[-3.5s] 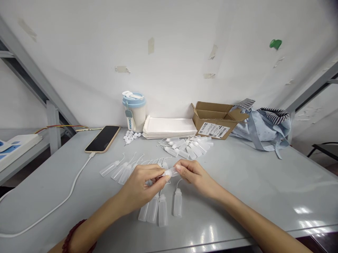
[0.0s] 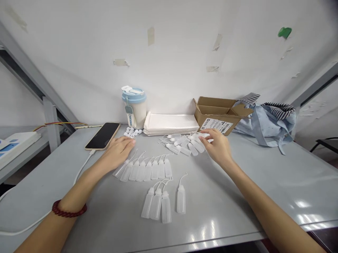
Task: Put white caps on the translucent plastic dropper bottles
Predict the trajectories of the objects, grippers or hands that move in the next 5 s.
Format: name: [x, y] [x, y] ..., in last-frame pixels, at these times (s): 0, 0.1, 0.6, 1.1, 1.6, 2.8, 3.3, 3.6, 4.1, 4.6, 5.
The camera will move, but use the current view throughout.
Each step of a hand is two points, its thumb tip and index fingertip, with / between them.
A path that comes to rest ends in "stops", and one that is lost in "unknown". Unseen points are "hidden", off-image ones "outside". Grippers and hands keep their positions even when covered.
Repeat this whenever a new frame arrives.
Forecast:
translucent dropper bottle: [181, 200] [181, 200] [181, 200] [181, 201] [181, 200] [178, 177] [176, 181] [179, 184] [180, 181] [181, 177] [183, 171]
small white cap: hidden hidden [129, 145] [126, 147] [124, 144] [169, 167] [172, 166] [175, 169] stops
left hand: [134, 141]/[136, 142] [135, 142]/[137, 143] [133, 145]/[133, 142] [129, 148]/[130, 146] [127, 145]/[127, 145] [170, 163]/[173, 162] [172, 165]/[175, 163] [174, 165]/[177, 163] [172, 166]/[174, 166] [173, 169]/[172, 168] [175, 169]/[173, 173]
right hand: [202, 137]/[199, 134] [200, 138]/[198, 136] [189, 164]/[188, 170] [185, 188]/[203, 190] [182, 192]/[202, 194] [176, 172]/[188, 182] [174, 178]/[182, 186] [175, 179]/[184, 187] [175, 174]/[184, 183] [177, 169]/[180, 181] [177, 169]/[178, 176]

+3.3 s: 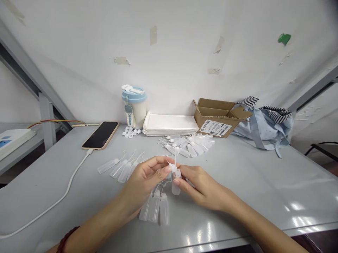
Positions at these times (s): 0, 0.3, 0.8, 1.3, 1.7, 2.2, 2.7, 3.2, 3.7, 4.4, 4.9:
translucent dropper bottle: [176, 183] [179, 186] [179, 183] [180, 178] [182, 173] [182, 180] [183, 180] [183, 179] [182, 182] [177, 167] [178, 171]
small white cap: [172, 167] [175, 171] [174, 171] [172, 170] [173, 172] [174, 175] [175, 176] [176, 176] [176, 179] [167, 170] [171, 174]
left hand: [172, 167]/[175, 164] [174, 166]/[176, 165] [172, 168]/[174, 167] [172, 171]/[172, 169] [174, 170]/[172, 174] [175, 178]/[173, 182] [174, 180]/[176, 180] [176, 177]/[178, 179] [176, 179]/[172, 194] [171, 165]/[167, 186] [175, 178]/[173, 183]
right hand: [174, 180]/[181, 188] [175, 181]/[183, 189] [175, 176]/[184, 185] [177, 170]/[180, 182] [176, 171]/[178, 178] [176, 169]/[183, 186] [178, 168]/[182, 188] [178, 167]/[181, 187] [177, 169]/[189, 187] [181, 167]/[175, 167] [183, 161]/[180, 173]

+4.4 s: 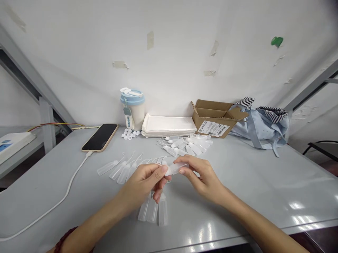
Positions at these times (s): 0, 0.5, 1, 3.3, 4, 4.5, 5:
translucent dropper bottle: [175, 168] [176, 172] [175, 175] hidden hidden hidden hidden
small white cap: [165, 170] [169, 175] [170, 178] hidden hidden hidden hidden
small white cap: hidden hidden hidden [125, 140] [131, 142] [137, 146] [139, 147]
left hand: [169, 165]/[165, 187] [173, 178]/[171, 184] [172, 179]/[165, 200] [126, 142]/[130, 140] [133, 143]/[134, 142] [138, 146]/[140, 144] [140, 148]/[141, 146]
right hand: [179, 167]/[173, 167] [180, 161]/[178, 173] [179, 165]/[175, 173] unknown

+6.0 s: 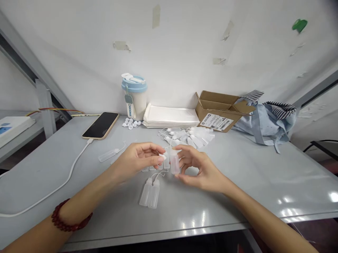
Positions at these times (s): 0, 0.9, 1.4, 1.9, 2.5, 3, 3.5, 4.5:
translucent dropper bottle: [174, 162] [172, 160] [173, 166] [179, 162] [178, 165] [177, 168] [177, 171] [178, 172]
small white cap: [163, 157] [164, 152] [166, 157] [169, 161] [171, 165] [170, 167] [169, 171] [171, 172]
left hand: [166, 157]/[165, 155] [166, 153]/[167, 150] [167, 156]/[167, 155] [172, 161]/[168, 162] [173, 167]/[175, 166] [170, 170]/[174, 171] [170, 172]/[173, 174] [173, 172]/[176, 175]
right hand: [178, 179]/[172, 150] [176, 164]/[170, 155] [175, 165]/[167, 162] [173, 163]/[171, 163] [174, 163]/[180, 168] [174, 164]/[179, 172] [171, 171]/[173, 177] [173, 168]/[177, 177]

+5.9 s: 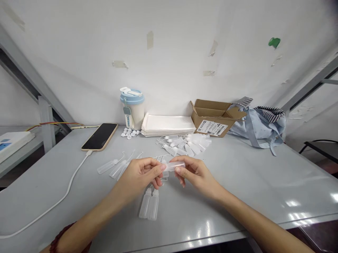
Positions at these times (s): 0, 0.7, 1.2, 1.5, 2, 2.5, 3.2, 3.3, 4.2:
translucent dropper bottle: [175, 166] [173, 168] [184, 145] [191, 139] hidden hidden hidden hidden hidden
translucent dropper bottle: [153, 206] [153, 206] [153, 206] [153, 206] [153, 206] [153, 207] [154, 206] [154, 206] [169, 190]
small white cap: hidden hidden hidden hidden hidden hidden [127, 145] [127, 145] [144, 152]
left hand: [166, 165]/[164, 177] [167, 172]/[167, 176] [148, 149]/[151, 151] [120, 140]/[124, 140] [125, 139]/[132, 137] [126, 140]/[134, 139] [127, 146]/[131, 145] [128, 146]/[130, 145] [148, 153]/[145, 153]
right hand: [174, 167]/[169, 165] [178, 165]/[174, 171] [188, 148]/[183, 142] [193, 142]/[191, 134] [188, 148]/[182, 147] [162, 201]/[158, 198] [149, 233]/[154, 195] [150, 230]/[154, 195] [165, 208]/[169, 177]

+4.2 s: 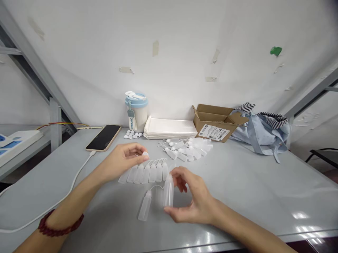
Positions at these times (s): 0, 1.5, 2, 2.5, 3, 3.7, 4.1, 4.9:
translucent dropper bottle: [168, 193] [170, 181] [173, 185] [176, 181] [176, 183] [178, 185] [177, 182] [177, 179]
small white cap: [145, 155] [164, 179] [167, 181] [169, 178] [170, 180] [171, 184] [171, 180] [170, 178]
left hand: [149, 156]/[146, 156] [166, 183]/[168, 187] [172, 187]/[166, 184] [169, 180]/[169, 181] [169, 181]/[169, 183] [163, 182]/[171, 187] [171, 182]/[170, 189] [172, 181]/[172, 186]
right hand: [164, 211]/[168, 179] [170, 179]/[163, 192] [169, 176]/[178, 190] [172, 170]/[182, 186] [172, 170]/[180, 187] [171, 175]/[175, 184] [173, 172]/[175, 182] [173, 168]/[177, 176]

